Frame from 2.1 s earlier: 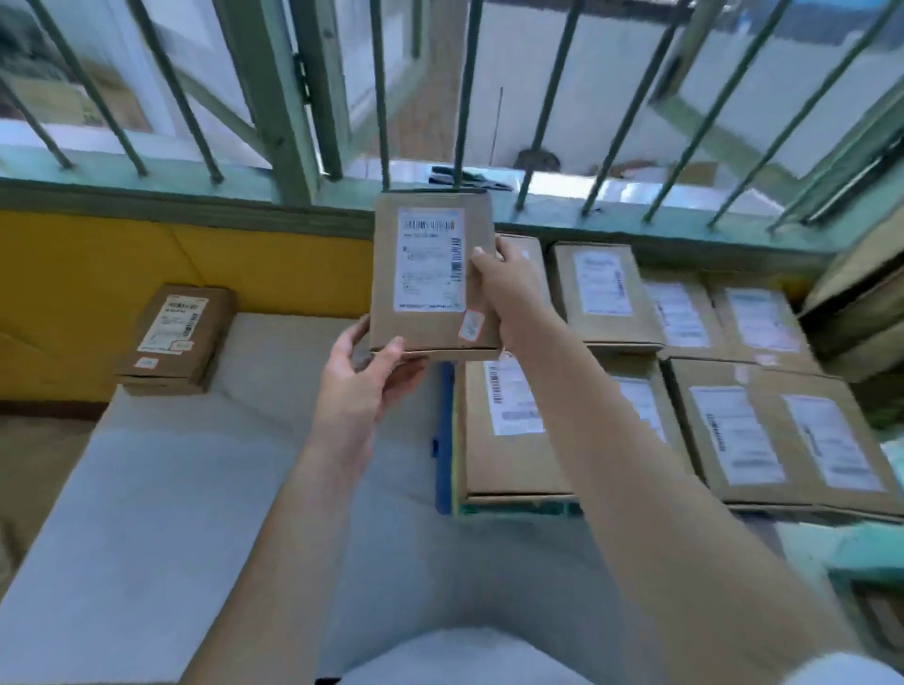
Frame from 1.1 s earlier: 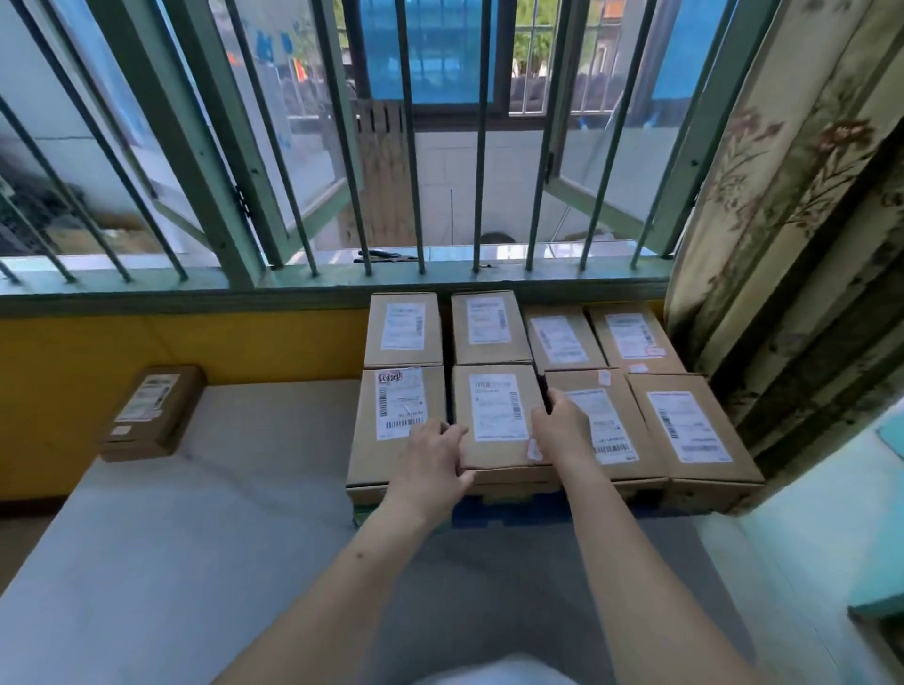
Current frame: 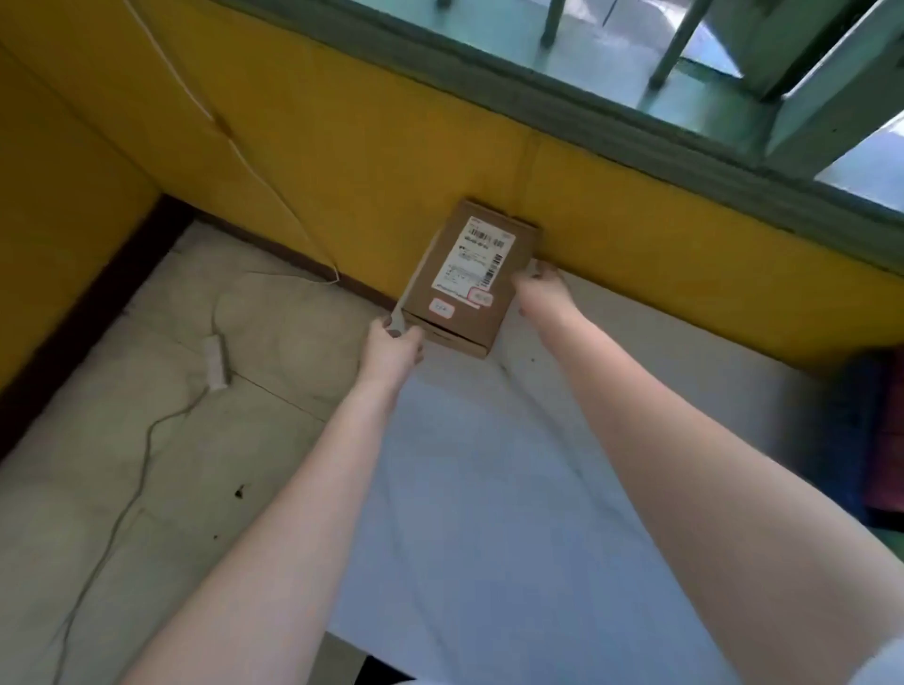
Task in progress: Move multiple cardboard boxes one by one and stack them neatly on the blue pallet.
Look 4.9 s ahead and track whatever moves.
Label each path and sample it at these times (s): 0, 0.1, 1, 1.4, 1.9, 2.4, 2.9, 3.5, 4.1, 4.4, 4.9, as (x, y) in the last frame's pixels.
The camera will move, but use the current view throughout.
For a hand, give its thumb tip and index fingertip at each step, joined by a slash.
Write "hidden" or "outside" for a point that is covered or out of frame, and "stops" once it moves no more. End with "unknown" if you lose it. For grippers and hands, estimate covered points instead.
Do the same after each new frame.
cardboard box with white label and two red-edged stickers: (472, 273) (471, 271) (789, 314) outside outside outside hidden hidden outside stops
flat cardboard box with white label: hidden hidden (468, 289) (468, 289) (468, 289) (468, 289) (468, 289) (474, 284) (669, 292) outside outside
left hand: (418, 329)/(397, 321) (425, 316)/(411, 310) (790, 469)/(741, 367) outside outside outside (811, 484)/(732, 426) (431, 315)/(407, 319) (599, 349)/(592, 323) outside outside
right hand: (512, 268)/(522, 262) (508, 261)/(509, 263) outside outside outside outside outside (510, 272)/(504, 285) (756, 284)/(748, 279) outside outside

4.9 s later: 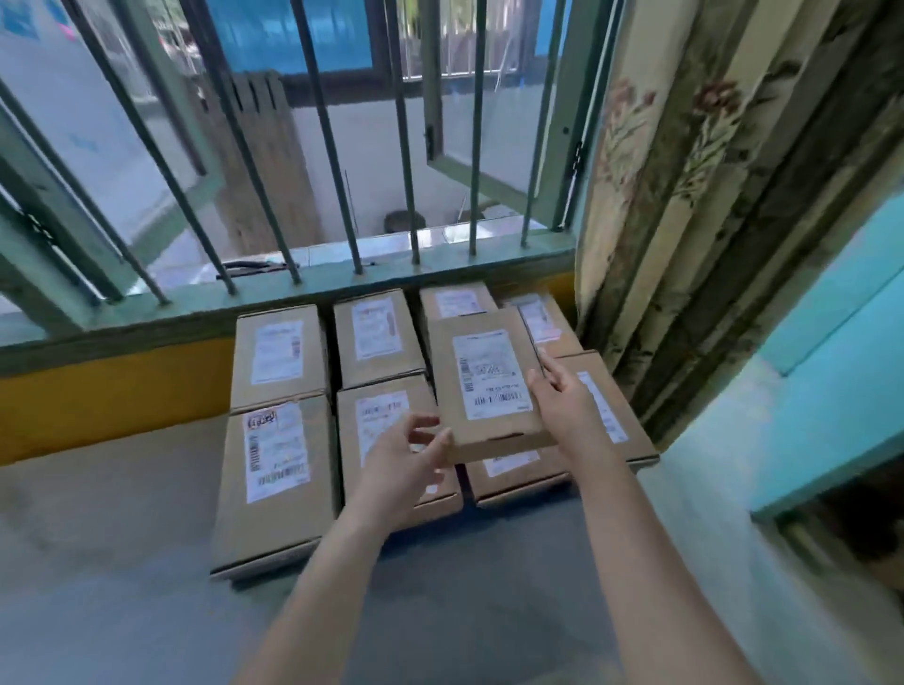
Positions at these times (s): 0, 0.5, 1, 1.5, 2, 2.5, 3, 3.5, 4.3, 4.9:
cardboard box with white label and two red-edged stickers: (459, 305) (459, 305) (459, 305) (459, 305) (459, 305) (459, 305) (459, 305) (459, 305) (443, 322) (444, 322)
flat cardboard box with white label: (490, 381) (503, 415) (497, 420) stops
left hand: (446, 430)/(439, 421) (456, 457)/(444, 424) (456, 460)/(440, 422) (280, 427)/(260, 410) (269, 464)/(263, 488) (242, 393)/(217, 414) (277, 374)/(257, 399) (282, 370)/(246, 385) (259, 366)/(219, 385) (269, 427)/(268, 449)
right hand: (530, 366)/(536, 346) (538, 398)/(539, 380) (532, 404)/(539, 390) (592, 381)/(604, 373) (582, 406)/(585, 415) (580, 339)/(598, 350) (526, 333)/(557, 330) (516, 308)/(535, 309) (482, 317)/(506, 316) (502, 344)/(510, 355)

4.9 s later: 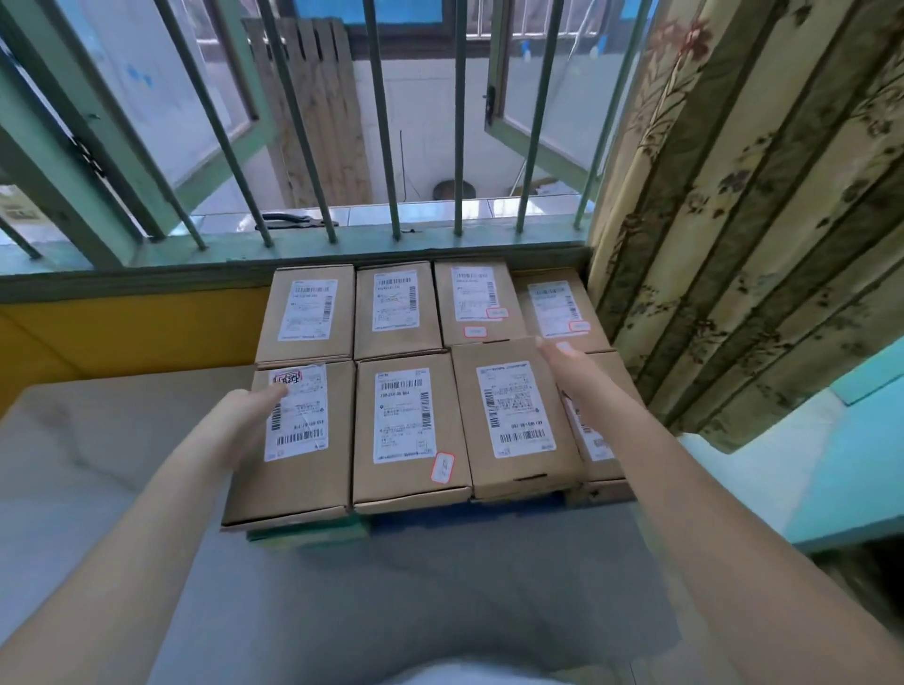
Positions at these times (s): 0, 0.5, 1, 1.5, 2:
left hand: (285, 388)/(283, 409) (325, 390)/(294, 371) (345, 587)/(342, 543) (401, 545)/(407, 517) (312, 540)/(296, 439)
right hand: (537, 334)/(544, 347) (585, 434)/(615, 374) (587, 524)/(581, 516) (513, 526)/(515, 521) (462, 524)/(456, 427)

